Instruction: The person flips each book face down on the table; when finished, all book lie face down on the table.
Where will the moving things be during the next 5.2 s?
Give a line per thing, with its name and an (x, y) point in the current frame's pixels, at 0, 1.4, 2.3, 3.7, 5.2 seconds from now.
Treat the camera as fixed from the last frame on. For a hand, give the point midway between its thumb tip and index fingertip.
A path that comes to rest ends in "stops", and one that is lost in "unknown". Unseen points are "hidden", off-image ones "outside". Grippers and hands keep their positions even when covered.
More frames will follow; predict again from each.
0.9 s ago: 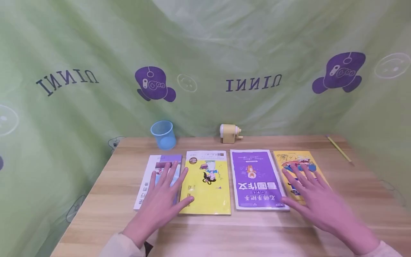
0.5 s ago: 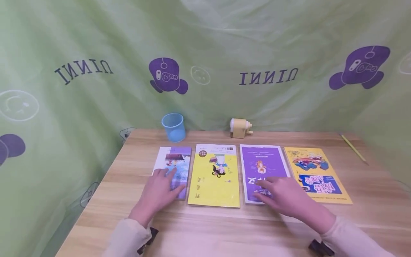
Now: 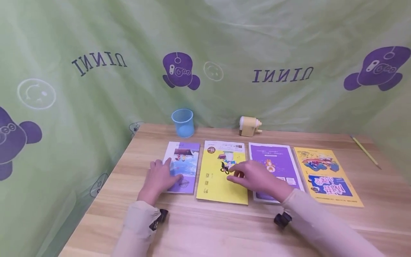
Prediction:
small lavender and white book: (180, 166) (180, 166) (178, 167) (178, 167) (190, 164)
left hand: (175, 168) (163, 170) (163, 172) (163, 173) (178, 173)
right hand: (229, 178) (191, 171) (186, 180) (188, 176) (199, 161)

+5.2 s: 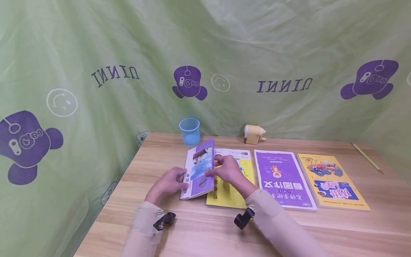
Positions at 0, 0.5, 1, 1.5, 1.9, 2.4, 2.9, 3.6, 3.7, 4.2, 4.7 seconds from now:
left hand: (186, 179) (193, 179) (197, 180) (199, 179) (199, 175) (199, 163) (202, 165) (201, 163) (201, 163) (198, 161) (196, 161)
right hand: (208, 166) (208, 161) (205, 161) (203, 162) (202, 162) (200, 161) (200, 161) (201, 161) (201, 161) (200, 161) (201, 167)

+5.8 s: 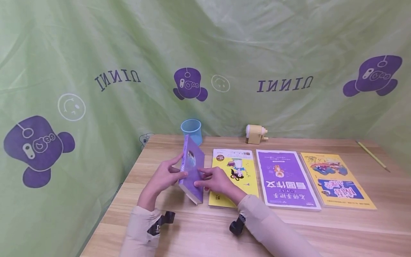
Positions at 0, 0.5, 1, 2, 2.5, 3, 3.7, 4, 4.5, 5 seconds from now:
left hand: (185, 164) (180, 167) (177, 170) (172, 179) (172, 181) (172, 183) (171, 185) (171, 185) (179, 173) (209, 178)
right hand: (196, 177) (196, 179) (199, 180) (201, 181) (201, 182) (201, 182) (201, 182) (201, 180) (226, 175) (244, 177)

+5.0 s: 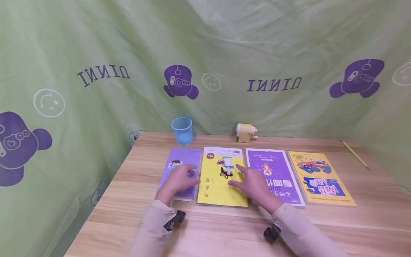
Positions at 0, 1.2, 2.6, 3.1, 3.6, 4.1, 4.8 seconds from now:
yellow book with white top band: (223, 176) (223, 176) (223, 176) (224, 174) (226, 172) (228, 171) (232, 170)
left hand: (198, 176) (203, 186) (203, 187) (203, 186) (207, 184) (210, 185) (219, 187)
right hand: (233, 175) (235, 185) (239, 177) (245, 170) (250, 167) (250, 165) (249, 159)

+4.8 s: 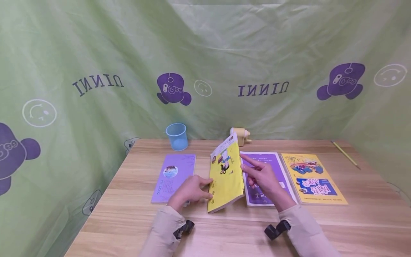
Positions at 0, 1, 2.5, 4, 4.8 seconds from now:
yellow book with white top band: (226, 173) (230, 172) (229, 172) (218, 172) (214, 172)
left hand: (214, 190) (223, 192) (224, 171) (211, 167) (203, 167)
right hand: (242, 161) (240, 159) (235, 164) (222, 188) (220, 189)

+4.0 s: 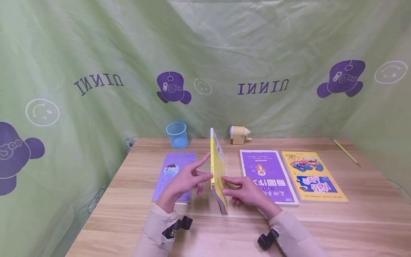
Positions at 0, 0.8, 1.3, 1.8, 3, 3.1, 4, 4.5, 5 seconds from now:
left hand: (211, 165) (203, 166) (199, 167) (195, 172) (195, 189) (194, 191) (198, 192) (203, 183) (210, 182)
right hand: (222, 186) (220, 187) (221, 187) (225, 186) (229, 187) (229, 187) (228, 188) (229, 188) (233, 179)

